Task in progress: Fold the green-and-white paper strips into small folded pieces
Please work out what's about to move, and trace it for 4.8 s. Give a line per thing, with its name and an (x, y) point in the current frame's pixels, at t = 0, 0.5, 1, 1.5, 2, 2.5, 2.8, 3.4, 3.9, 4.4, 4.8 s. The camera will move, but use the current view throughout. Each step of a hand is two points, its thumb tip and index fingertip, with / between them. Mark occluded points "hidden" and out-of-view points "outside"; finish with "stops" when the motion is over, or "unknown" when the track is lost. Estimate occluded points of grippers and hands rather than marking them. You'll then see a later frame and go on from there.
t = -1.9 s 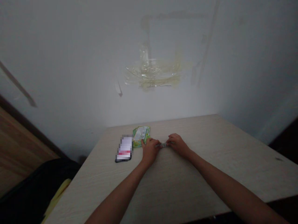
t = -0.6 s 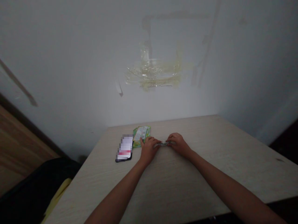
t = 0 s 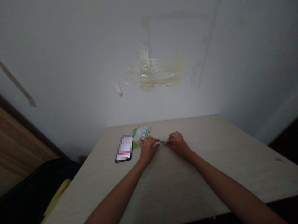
small folded green-and-white paper: (164, 142) (167, 137) (166, 136) (178, 132) (180, 133) (183, 133) stops
green-and-white paper sheet: (142, 135) (142, 135) (142, 135) (142, 135) (143, 134) (148, 135) (152, 135) (156, 137) (163, 140) stops
left hand: (159, 145)/(160, 141) (159, 145)/(160, 143) (159, 145)/(161, 144) (160, 146)/(161, 145) (156, 144)/(151, 136) (153, 143)/(147, 136) (152, 143)/(148, 138) (155, 144)/(155, 140) (166, 151)/(164, 143) (159, 145)/(159, 140) (158, 145)/(156, 140)
right hand: (168, 143)/(167, 144) (170, 141)/(168, 139) (171, 140)/(166, 138) (180, 135)/(178, 135) (171, 141)/(168, 139) (176, 137)/(175, 134) (172, 140)/(171, 137) (169, 143)/(166, 141) (169, 138)/(169, 134) (171, 142)/(169, 135) (168, 145)/(164, 142)

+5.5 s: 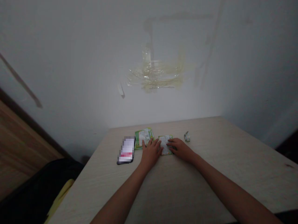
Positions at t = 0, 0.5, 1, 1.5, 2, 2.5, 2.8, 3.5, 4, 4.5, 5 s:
left hand: (162, 148)/(161, 142) (161, 148)/(161, 144) (165, 152)/(165, 147) (166, 156)/(165, 146) (165, 156)/(164, 147) (164, 155)/(164, 147) (164, 152)/(164, 147) (162, 147)/(163, 143) (164, 147)/(162, 142) (162, 145)/(161, 139) (162, 148)/(163, 147)
right hand: (170, 148)/(166, 145) (171, 148)/(166, 145) (168, 150)/(165, 143) (169, 150)/(167, 141) (169, 156)/(166, 146) (169, 155)/(166, 146) (169, 154)/(166, 144) (175, 151)/(168, 144) (173, 144)/(168, 138) (171, 143)/(168, 142) (170, 146)/(169, 145)

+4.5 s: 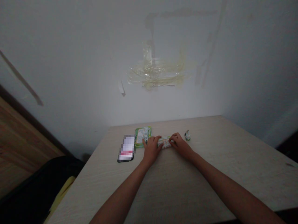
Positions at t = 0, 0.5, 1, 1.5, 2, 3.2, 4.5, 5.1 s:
left hand: (162, 143)/(161, 138) (162, 146)/(164, 145) (164, 147)/(165, 145) (164, 149)/(166, 147) (162, 147)/(163, 146) stops
right hand: (171, 142)/(168, 140) (170, 144)/(169, 143) (170, 145)/(167, 145) (171, 144)/(169, 142) (171, 147)/(167, 141) stops

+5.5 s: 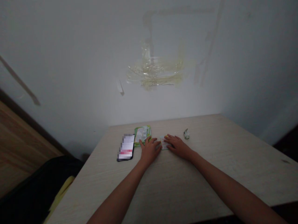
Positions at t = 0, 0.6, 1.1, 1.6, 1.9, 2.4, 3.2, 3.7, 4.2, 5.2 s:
right hand: (168, 146)/(163, 141) (168, 147)/(164, 139) (169, 141)/(165, 141) (169, 142)/(167, 140) (170, 143)/(167, 141) (170, 143)/(168, 142) (171, 142)/(170, 142) (171, 142)/(170, 139) (172, 140)/(169, 137) (171, 141)/(172, 143)

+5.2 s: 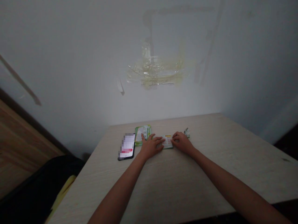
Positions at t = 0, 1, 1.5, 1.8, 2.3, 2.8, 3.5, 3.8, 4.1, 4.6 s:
right hand: (172, 140)/(172, 142) (174, 149)/(176, 151) (171, 143)/(172, 145) (170, 146)/(171, 148) (169, 143)/(170, 143) (167, 139)/(167, 139) (169, 137)/(168, 138) (169, 140)/(167, 140) (168, 141)/(167, 141) (170, 144)/(170, 146)

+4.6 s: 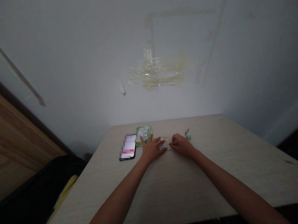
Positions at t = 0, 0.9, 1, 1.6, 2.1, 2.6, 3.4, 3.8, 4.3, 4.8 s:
right hand: (171, 145)/(171, 146) (173, 150)/(172, 151) (173, 151)/(172, 151) (172, 148)/(171, 149) (171, 147)/(171, 148) (170, 142)/(168, 142) (169, 138)/(167, 138) (169, 140)/(167, 137) (169, 141)/(169, 141) (170, 143)/(170, 145)

